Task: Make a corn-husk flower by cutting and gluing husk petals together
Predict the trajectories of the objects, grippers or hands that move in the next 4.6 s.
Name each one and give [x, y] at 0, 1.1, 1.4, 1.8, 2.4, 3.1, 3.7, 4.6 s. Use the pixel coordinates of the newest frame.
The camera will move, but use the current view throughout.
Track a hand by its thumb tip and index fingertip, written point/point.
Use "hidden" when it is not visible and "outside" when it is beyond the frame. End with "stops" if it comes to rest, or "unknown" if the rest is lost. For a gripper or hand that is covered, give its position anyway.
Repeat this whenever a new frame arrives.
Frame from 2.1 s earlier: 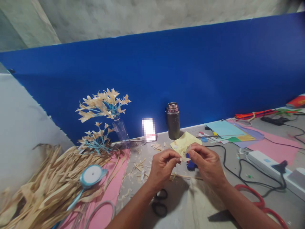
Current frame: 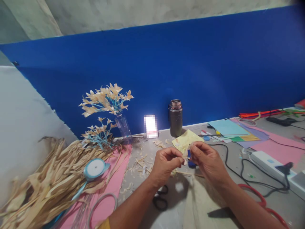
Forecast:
small corn-husk flower: [186, 160] [190, 163] [190, 164] [188, 164] [190, 162] [190, 162] [183, 154] [183, 153]
left hand: [185, 160]/[181, 159] [188, 165]/[189, 165] [191, 166]/[189, 166] [194, 168]/[182, 160] [190, 164]/[187, 160] [190, 163]/[187, 161] [184, 158]/[178, 156] [184, 156]/[180, 155]
right hand: [190, 146]/[191, 149] [195, 149]/[195, 149] [193, 148]/[193, 149] [191, 154]/[191, 155] [190, 155]/[192, 158] [189, 157]/[190, 161] [187, 159]/[186, 159] [186, 155]/[186, 158]

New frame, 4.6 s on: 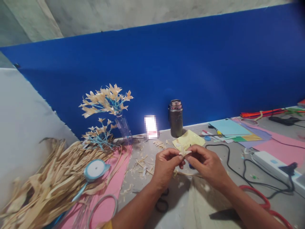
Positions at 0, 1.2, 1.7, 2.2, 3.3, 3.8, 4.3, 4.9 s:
small corn-husk flower: [184, 154] [183, 158] [183, 159] [183, 160] [148, 172] stops
left hand: [185, 157]/[181, 156] [186, 161]/[181, 160] [186, 164]/[181, 160] [187, 165]/[180, 161] [152, 174]/[145, 186] unknown
right hand: [186, 156]/[187, 160] [189, 159]/[187, 165] [189, 159]/[188, 163] [189, 161]/[189, 165] [186, 157]/[190, 164] [177, 162]/[189, 169] [187, 173]/[188, 174] [182, 167]/[176, 170]

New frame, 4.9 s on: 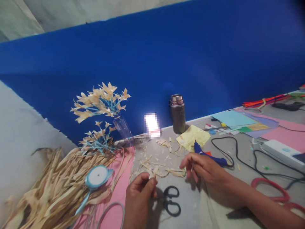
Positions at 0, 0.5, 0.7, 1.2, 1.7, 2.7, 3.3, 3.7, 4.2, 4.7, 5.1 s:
small corn-husk flower: [154, 173] [153, 173] [154, 174] [153, 173] [147, 171] [163, 171] [163, 170] [167, 174] [167, 175] [170, 179] [166, 176]
corn-husk petal: hidden hidden hidden hidden hidden [170, 178] [173, 179] [174, 170] [175, 177] [175, 179] [173, 178]
left hand: [156, 177]/[153, 184] [156, 179]/[152, 180] [157, 177]/[153, 183] [153, 178]/[151, 178] [150, 174]/[148, 179] [168, 172]/[165, 176] [165, 172]/[161, 176] [171, 177]/[168, 182] [171, 177]/[167, 181] [174, 182]/[171, 182] [168, 175]/[164, 181]
right hand: [190, 167]/[185, 170] [186, 175]/[194, 180] [188, 148]/[193, 154] [169, 141]/[169, 137] [164, 140]/[164, 142] [174, 181]/[177, 182] [172, 179]/[179, 185] [172, 172]/[176, 174] [174, 175]/[178, 181] [174, 179]/[179, 184] [177, 177]/[179, 182]

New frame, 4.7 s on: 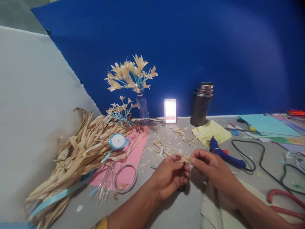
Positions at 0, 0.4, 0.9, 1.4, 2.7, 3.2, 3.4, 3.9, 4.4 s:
small corn-husk flower: [183, 159] [179, 156] [178, 155] [184, 157] [182, 158] [181, 157] [181, 156] [187, 138] [189, 129]
corn-husk petal: [189, 160] [186, 159] [185, 159] [189, 163] [190, 164] [191, 163] [189, 163] [192, 139] hidden
left hand: [188, 162]/[183, 161] [181, 156]/[176, 159] [181, 156]/[176, 158] [187, 160]/[181, 162] [189, 160]/[180, 162] [189, 160]/[179, 163] [189, 160]/[179, 162] [189, 137]/[181, 139] [194, 130]/[187, 129]
right hand: [188, 159]/[192, 165] [191, 159]/[191, 164] [194, 165]/[186, 167] [190, 161]/[190, 158] [190, 159]/[188, 156] [194, 157]/[189, 157] [190, 161]/[190, 158] [227, 159]/[225, 154] [227, 153]/[224, 152]

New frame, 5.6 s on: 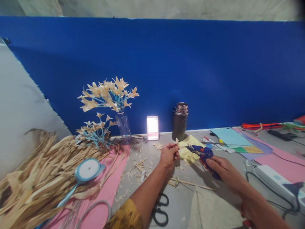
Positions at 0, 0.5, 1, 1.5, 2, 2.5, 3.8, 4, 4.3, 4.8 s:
small corn-husk flower: [177, 144] [176, 143] [176, 143] [177, 143] [181, 157] [166, 169] [167, 185] [167, 184] [168, 185] [163, 179]
corn-husk petal: [183, 144] [182, 144] [181, 145] [183, 151] [186, 159] hidden hidden hidden hidden hidden
blue hot glue gun: [205, 154] [209, 152] [203, 156] [197, 168] hidden hidden [197, 173] stops
left hand: [181, 147]/[176, 147] [180, 147]/[175, 147] [180, 146]/[175, 147] [183, 147]/[176, 146] [184, 161]/[180, 159] [170, 175]/[164, 171] [168, 188]/[164, 187] [168, 189]/[165, 188] [169, 190]/[167, 191] [165, 181]/[162, 183]
right hand: [204, 158]/[206, 169] [207, 158]/[206, 168] [202, 161]/[204, 170] [198, 162]/[197, 160] [184, 163]/[182, 157] [178, 167]/[178, 169] [171, 179]/[170, 183] [171, 180]/[171, 184] [171, 181]/[171, 185] [171, 182]/[174, 188]

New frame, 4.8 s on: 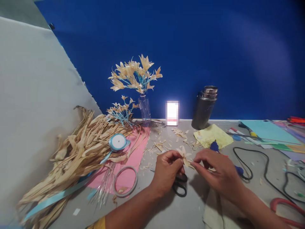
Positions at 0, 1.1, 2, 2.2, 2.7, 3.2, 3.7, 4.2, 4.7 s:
small corn-husk flower: [185, 158] [189, 163] [186, 159] [184, 157] [186, 156] [186, 158] stops
left hand: [187, 160]/[184, 161] [187, 163]/[190, 167] [187, 161]/[185, 165] [188, 161]/[183, 164] [190, 162]/[190, 170] [189, 161]/[185, 167] [190, 161]/[182, 164] [191, 164]/[185, 170] [192, 163]/[187, 172]
right hand: [193, 161]/[197, 167] [192, 164]/[191, 168] [188, 164]/[190, 166] [186, 162]/[188, 165] [188, 160]/[191, 169] [186, 163]/[191, 172] [186, 165]/[189, 169] [188, 162]/[190, 173] [188, 160]/[192, 175]

